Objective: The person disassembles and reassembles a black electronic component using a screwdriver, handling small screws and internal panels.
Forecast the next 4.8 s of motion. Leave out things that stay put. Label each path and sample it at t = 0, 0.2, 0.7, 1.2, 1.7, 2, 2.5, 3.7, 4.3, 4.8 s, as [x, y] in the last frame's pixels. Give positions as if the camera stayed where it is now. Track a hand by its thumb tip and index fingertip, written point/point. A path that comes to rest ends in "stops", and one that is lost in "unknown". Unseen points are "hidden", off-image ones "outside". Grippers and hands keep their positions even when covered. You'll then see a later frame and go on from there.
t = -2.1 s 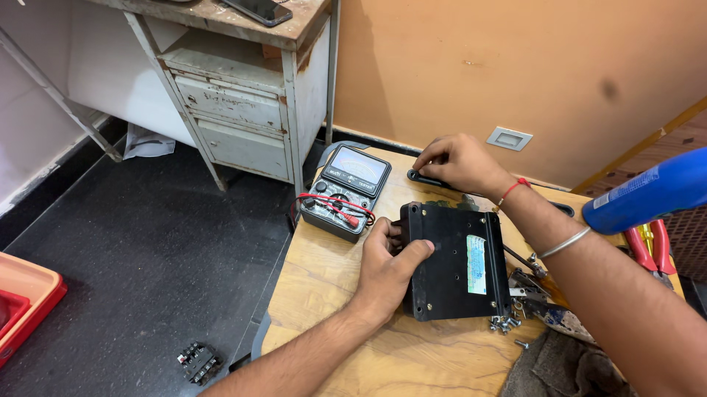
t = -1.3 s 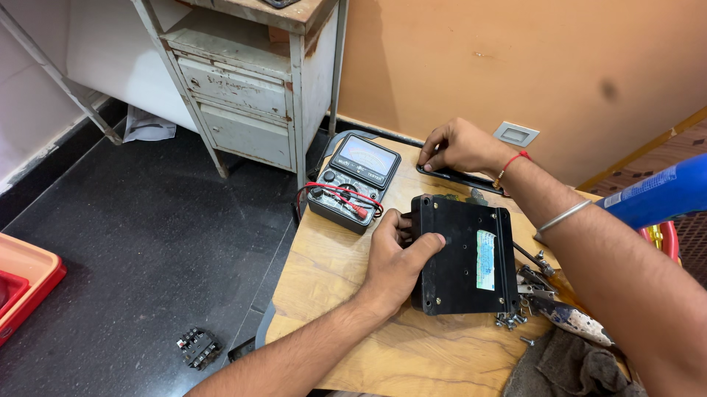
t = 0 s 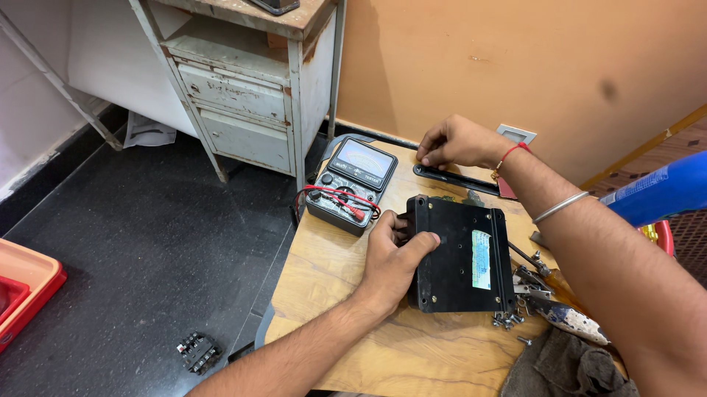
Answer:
black square plastic housing: [458, 256] [460, 256] [457, 256] [468, 247] [600, 232] [657, 287] [654, 306] [488, 277] [461, 266] [464, 270]
narrow black component with wires: hidden hidden hidden [446, 300] [454, 263] [454, 266] [431, 240] [428, 204] stops
left hand: [434, 237]/[418, 228] [434, 236]/[419, 229] [432, 233]/[420, 227] [395, 213]/[423, 220] [479, 297]/[449, 222] [471, 332]/[479, 240] [432, 271]/[455, 224] [453, 242]/[462, 243] [430, 256]/[460, 237] [428, 269]/[453, 234]
right hand: [425, 162]/[420, 160] [425, 168]/[421, 164] [484, 307]/[465, 191] [488, 317]/[487, 198] [658, 284]/[599, 226] outside/[672, 288] outside/[687, 317] [566, 257]/[497, 253] [593, 324]/[596, 296] [578, 306]/[585, 281]

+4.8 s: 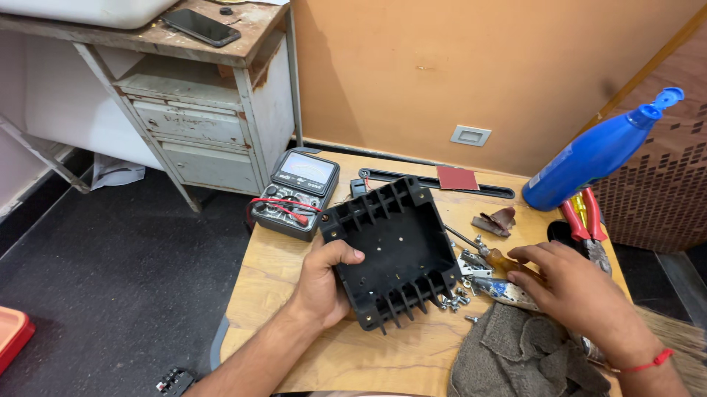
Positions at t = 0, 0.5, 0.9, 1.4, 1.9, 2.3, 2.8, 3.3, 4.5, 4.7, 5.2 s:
black square plastic housing: [390, 254] [417, 252] [357, 300] [368, 291] [369, 289] [383, 292] stops
amber-handled screwdriver: [493, 258] [493, 258] [493, 258] [493, 258] [498, 258] [502, 237] [470, 204] [440, 199] [426, 202] [412, 209] [418, 208]
left hand: [354, 256]/[380, 223] [375, 237]/[396, 219] [318, 250]/[327, 243] [337, 264]/[329, 244] [344, 262]/[321, 230] [379, 289]/[343, 229] [414, 337]/[355, 244] [412, 339]/[357, 246] [410, 340]/[358, 247] [410, 342]/[356, 248] [414, 344]/[363, 245]
right hand: [508, 275]/[514, 252] [455, 262]/[452, 234] [413, 317]/[401, 299] [408, 338]/[391, 315] [509, 266]/[510, 241] [524, 249]/[522, 234] [524, 137]/[503, 137] [470, 135]/[479, 137] [431, 151]/[439, 155] [412, 169]/[414, 180] [418, 160]/[437, 157]

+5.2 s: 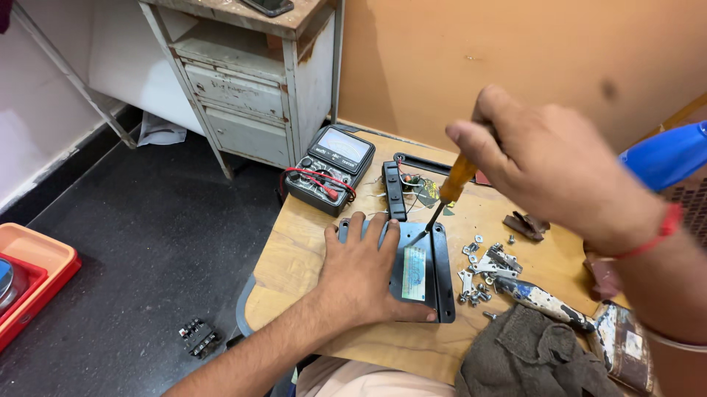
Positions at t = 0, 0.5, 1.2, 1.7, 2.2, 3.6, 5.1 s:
amber-handled screwdriver: [452, 189] [456, 182] [470, 171] [460, 176] [459, 175] [596, 205] [650, 240]
small metal screw: hidden hidden hidden hidden hidden [468, 217] [501, 230]
left hand: [427, 323]/[388, 222] [442, 218]/[439, 205] [453, 215]/[450, 205] [450, 214]/[446, 203] [452, 214]/[445, 202] [469, 215]/[464, 210] [502, 235]/[499, 228]
right hand: [460, 138]/[479, 139] [508, 170]/[502, 178] [478, 171]/[478, 124] [477, 152]/[494, 135] [476, 152]/[468, 133] [636, 188]/[656, 147] outside

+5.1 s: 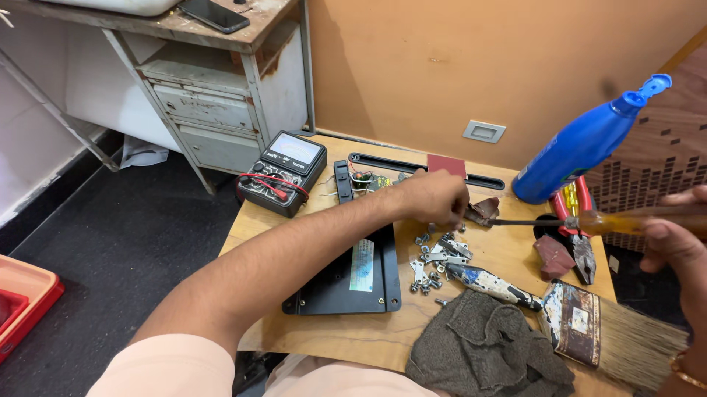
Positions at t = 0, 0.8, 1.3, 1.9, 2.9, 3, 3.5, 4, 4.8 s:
amber-handled screwdriver: [593, 223] [450, 248] [422, 257] [413, 262] [410, 261] [416, 247] [408, 262] [403, 261] [403, 256]
left hand: [454, 228]/[452, 222] [375, 318]/[365, 236] [381, 313]/[363, 236] [382, 314]/[364, 235] [386, 322]/[370, 240] [383, 320]/[367, 238] [398, 291]/[406, 279] [404, 292]/[409, 276] [405, 288]/[410, 273]
right hand: [655, 225]/[680, 211] [500, 198]/[501, 184] [472, 219]/[467, 196] [453, 230]/[446, 217] [418, 202]/[412, 223] [445, 198]/[444, 198] [463, 242]/[444, 256] [432, 249]/[405, 235] [417, 244]/[407, 224]

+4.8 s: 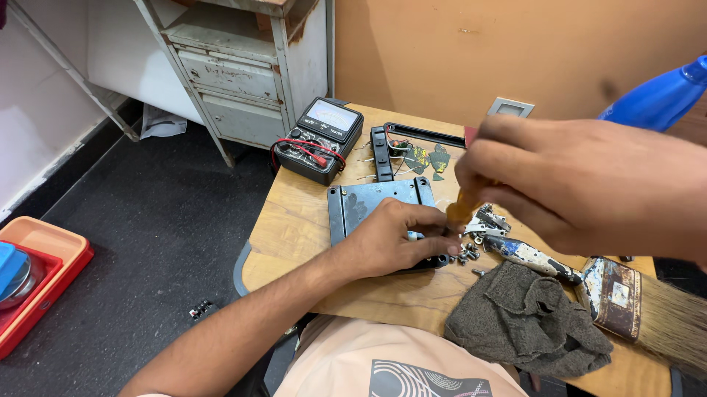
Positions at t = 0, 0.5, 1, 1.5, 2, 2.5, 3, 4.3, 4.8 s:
amber-handled screwdriver: [462, 210] [459, 211] [458, 210] [474, 215] [555, 185] hidden hidden [357, 129] [344, 132]
small metal screw: hidden hidden hidden [431, 258] [430, 258] [498, 204] [500, 194] hidden hidden
left hand: [453, 247]/[457, 233] [448, 252]/[457, 237] [446, 257]/[437, 246] [429, 266]/[425, 255] [428, 266]/[422, 257] [491, 206]/[485, 197] [493, 195]/[494, 188] [355, 280]/[356, 231] [355, 280]/[356, 232]
right hand: [480, 197]/[466, 178] [496, 202]/[468, 179] [465, 211]/[489, 152] [526, 192]/[516, 188] [632, 157]/[639, 155] unknown

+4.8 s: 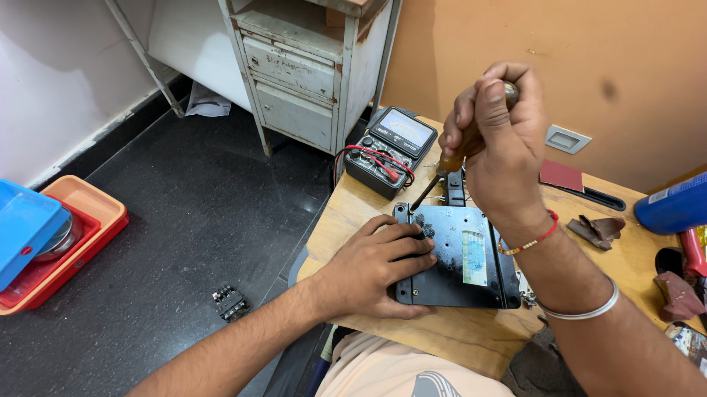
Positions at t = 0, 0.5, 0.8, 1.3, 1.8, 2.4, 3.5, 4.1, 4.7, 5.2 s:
amber-handled screwdriver: [452, 161] [453, 164] [445, 197] [442, 187] [450, 166] [456, 164] [454, 158] [464, 163] [616, 184] outside
small metal screw: [411, 211] [411, 211] [411, 211] [411, 211] [411, 211] hidden hidden [419, 212] [422, 213] [580, 260]
left hand: [425, 312]/[430, 261] [425, 313]/[430, 261] [425, 314]/[428, 265] [424, 318]/[431, 272] [426, 322]/[436, 266] [447, 200]/[443, 188] [443, 193]/[439, 182] [436, 216]/[432, 189] [434, 218]/[425, 212] [587, 260]/[585, 252]
right hand: [497, 85]/[486, 94] [487, 87]/[489, 95] [473, 152]/[477, 151] [469, 83]/[462, 117] [463, 134]/[468, 121] [475, 133]/[473, 105] [469, 130]/[486, 112] [476, 149]/[467, 127] [684, 186]/[681, 162] outside

